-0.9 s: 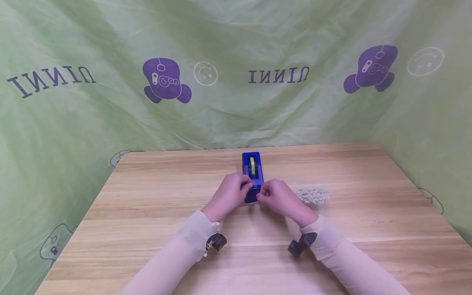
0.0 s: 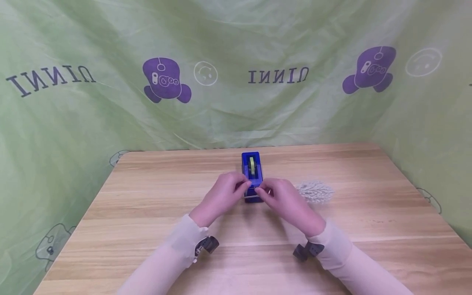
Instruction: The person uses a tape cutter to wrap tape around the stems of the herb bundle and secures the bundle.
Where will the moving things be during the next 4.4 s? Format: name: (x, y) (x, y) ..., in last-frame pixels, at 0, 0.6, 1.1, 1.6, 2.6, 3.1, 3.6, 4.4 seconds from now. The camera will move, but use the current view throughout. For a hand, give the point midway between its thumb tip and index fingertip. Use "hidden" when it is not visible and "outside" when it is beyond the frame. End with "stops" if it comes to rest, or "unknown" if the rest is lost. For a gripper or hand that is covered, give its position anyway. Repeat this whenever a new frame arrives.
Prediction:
left hand: (250, 187) (254, 200) stops

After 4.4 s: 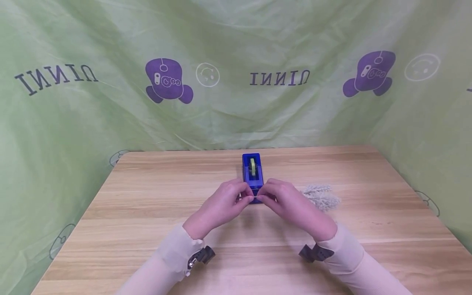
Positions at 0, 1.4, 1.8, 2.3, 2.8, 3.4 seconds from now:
pale dried herb bundle: (310, 197) (312, 199) (310, 195) (311, 206) (314, 219) (314, 221)
left hand: (253, 200) (252, 199) (252, 200) (248, 213) (248, 227) (246, 230)
right hand: (259, 201) (258, 201) (258, 202) (269, 215) (273, 226) (273, 229)

